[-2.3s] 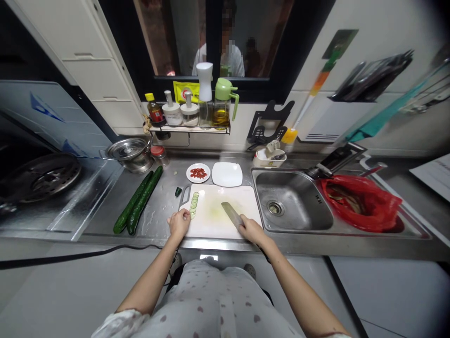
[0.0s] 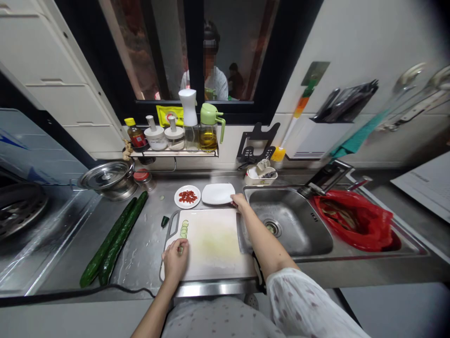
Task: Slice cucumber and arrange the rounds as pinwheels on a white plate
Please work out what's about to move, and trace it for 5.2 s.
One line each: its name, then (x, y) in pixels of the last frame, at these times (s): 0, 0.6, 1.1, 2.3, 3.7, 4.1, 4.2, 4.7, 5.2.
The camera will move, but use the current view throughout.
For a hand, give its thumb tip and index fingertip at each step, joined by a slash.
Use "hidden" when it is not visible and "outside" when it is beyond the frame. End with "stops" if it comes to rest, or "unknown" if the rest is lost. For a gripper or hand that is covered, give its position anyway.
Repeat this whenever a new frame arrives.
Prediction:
white square plate: (218, 193) (221, 211) (214, 232) (212, 236) stops
thin cucumber slice: hidden hidden hidden (182, 244) (180, 249) (184, 249) (188, 246) (204, 240) (207, 242)
left hand: (185, 244)/(187, 242) (191, 236)/(192, 236) (195, 243)/(193, 242) (195, 253)/(192, 250) (178, 253)/(175, 251) (183, 246)/(181, 245) (188, 243)/(185, 241) (205, 242)/(201, 234) (201, 232)/(207, 247)
right hand: (230, 197)/(230, 198) (236, 215)/(238, 216) unknown

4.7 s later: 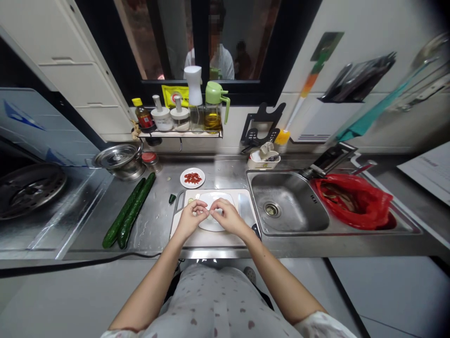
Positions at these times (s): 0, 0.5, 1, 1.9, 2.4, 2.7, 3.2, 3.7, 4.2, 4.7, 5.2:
thin cucumber slice: (209, 210) (212, 211) (213, 209) (214, 210) (215, 202) (215, 200) stops
left hand: (210, 211)/(206, 206) (206, 203)/(212, 217) (212, 208)/(211, 211) (214, 208)/(210, 204) (214, 202)/(212, 197) (212, 201)/(212, 196) (212, 201)/(212, 195) (212, 199)/(214, 195) (212, 198)/(214, 194) (213, 198)/(214, 194) (201, 201)/(201, 197)
right hand: (212, 211)/(211, 212) (216, 207)/(214, 209) (217, 210)/(214, 211) (216, 210)/(215, 212) (218, 204)/(217, 206) (219, 201)/(218, 203) (219, 201)/(218, 201) (218, 203)/(217, 203) (218, 203)/(217, 202) (218, 204)/(218, 203) (222, 208)/(221, 205)

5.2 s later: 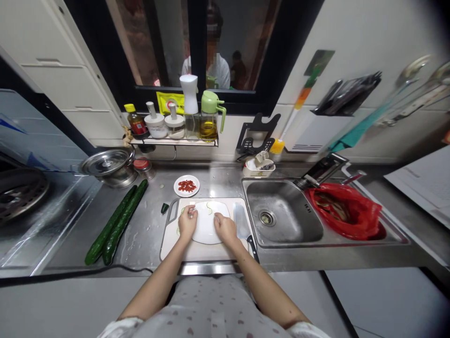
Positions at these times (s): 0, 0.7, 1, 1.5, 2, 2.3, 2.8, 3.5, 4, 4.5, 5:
thin cucumber slice: (180, 230) (180, 230) (180, 229) (196, 222) (202, 224) (203, 224) (203, 225) (207, 225) (210, 213) (210, 208) (209, 207)
left hand: (195, 211)/(194, 207) (179, 234)/(175, 232) (178, 232)/(177, 231) (194, 225)/(193, 222) (197, 221)/(203, 220) (201, 224)/(201, 214) (203, 226)/(199, 211) (206, 225)/(202, 217) (207, 215)/(205, 212) (207, 210)/(207, 207) (206, 208)/(207, 205)
right hand: (216, 218)/(216, 215) (216, 224)/(215, 221) (217, 226)/(214, 223) (205, 223)/(204, 220) (206, 225)/(205, 224) (206, 227)/(204, 228) (205, 227)/(207, 232) (208, 225)/(211, 228) (213, 213)/(213, 214) (214, 208)/(213, 208) (214, 206)/(213, 207)

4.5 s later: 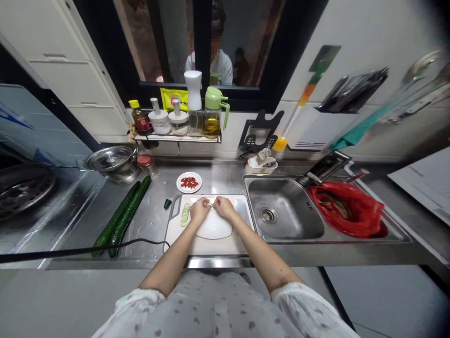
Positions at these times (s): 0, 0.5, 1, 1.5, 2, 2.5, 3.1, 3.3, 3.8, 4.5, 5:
right hand: (216, 204)/(215, 205) (216, 202)/(215, 203) (215, 201)/(215, 201) (216, 202)/(217, 200) (213, 207)/(218, 203) (216, 201)/(220, 201) (215, 202)/(220, 202) (214, 202)/(220, 202) (217, 200)/(221, 202) (223, 205)/(224, 208) (216, 210)/(213, 204)

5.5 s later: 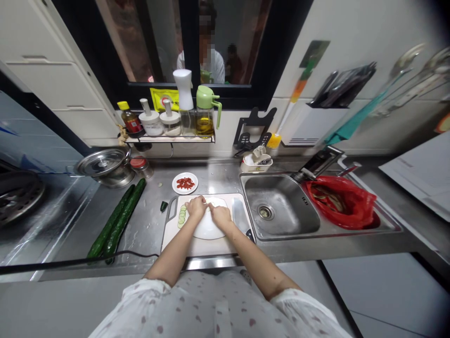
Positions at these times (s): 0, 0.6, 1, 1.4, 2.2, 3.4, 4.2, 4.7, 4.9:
thin cucumber slice: hidden hidden (180, 225) (180, 225) (180, 225) hidden (201, 216) (205, 217) (203, 213)
left hand: (207, 204)/(204, 203) (206, 204)/(205, 203) (204, 203)/(206, 205) (196, 209)/(198, 206) (174, 229)/(172, 226) unknown
right hand: (213, 210)/(211, 205) (212, 207)/(211, 203) (218, 212)/(218, 206) (225, 214)/(223, 211) (220, 228)/(218, 225) (218, 227)/(217, 228) (204, 215)/(204, 217) stops

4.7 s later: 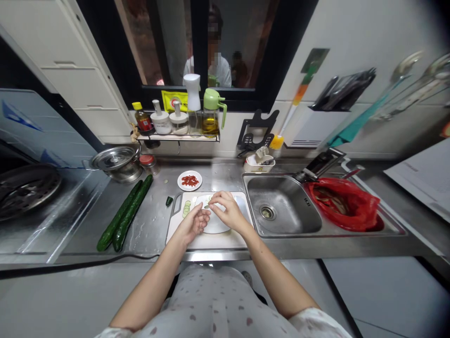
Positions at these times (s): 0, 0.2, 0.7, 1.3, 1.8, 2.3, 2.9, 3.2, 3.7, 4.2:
thin cucumber slice: (209, 208) (207, 205) (207, 203) (222, 212) (225, 214) stops
left hand: (203, 202)/(209, 213) (207, 206)/(207, 209) (208, 207)/(205, 207) (221, 212)/(220, 207) (221, 213)/(223, 210) (222, 212)/(223, 210) stops
right hand: (211, 205)/(209, 205) (211, 207)/(209, 207) (210, 208)/(210, 210) (224, 213)/(224, 216) (227, 214)/(226, 214) stops

